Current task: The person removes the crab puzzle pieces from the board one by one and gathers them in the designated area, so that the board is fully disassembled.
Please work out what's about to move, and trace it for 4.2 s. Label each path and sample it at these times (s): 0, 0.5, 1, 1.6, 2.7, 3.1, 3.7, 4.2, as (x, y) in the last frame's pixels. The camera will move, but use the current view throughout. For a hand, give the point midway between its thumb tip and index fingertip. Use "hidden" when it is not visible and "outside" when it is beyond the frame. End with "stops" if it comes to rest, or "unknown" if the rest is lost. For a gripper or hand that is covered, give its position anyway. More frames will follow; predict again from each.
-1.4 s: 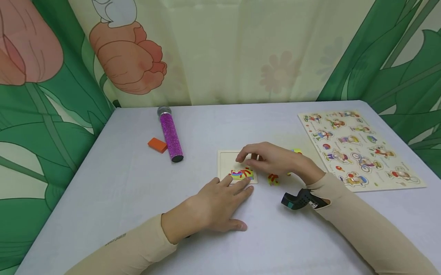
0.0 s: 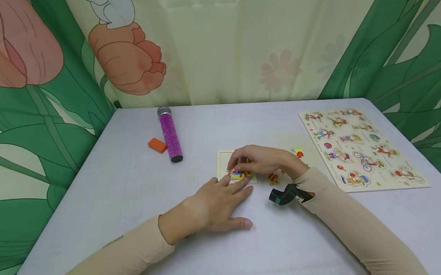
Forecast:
crab puzzle piece with rainbow stripes: (236, 176) (236, 174) (239, 171) (248, 170) (275, 172) (283, 177) (292, 183) (294, 183)
right hand: (235, 172) (236, 171) (237, 168) (247, 167) (274, 170) (282, 175) (289, 182) (291, 181)

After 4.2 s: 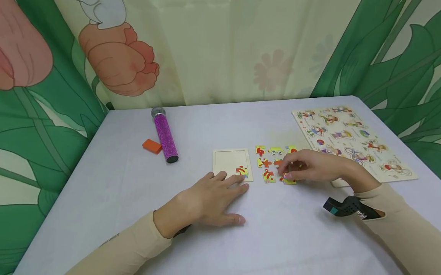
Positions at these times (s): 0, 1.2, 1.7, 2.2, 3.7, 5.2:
yellow corner puzzle piece with red crab legs: (242, 171) (242, 171) (242, 171) (242, 171) (242, 172) (259, 169)
left hand: (249, 205) (219, 165) stops
right hand: (286, 178) (291, 172) (291, 168) (270, 166) (242, 179) (258, 176)

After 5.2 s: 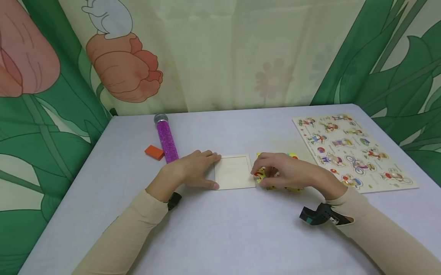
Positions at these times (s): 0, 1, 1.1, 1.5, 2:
yellow corner puzzle piece with red crab legs: (260, 176) (290, 179) (292, 179) (302, 180) (309, 184)
right hand: (260, 182) (289, 183) (292, 183) (302, 185) (309, 188)

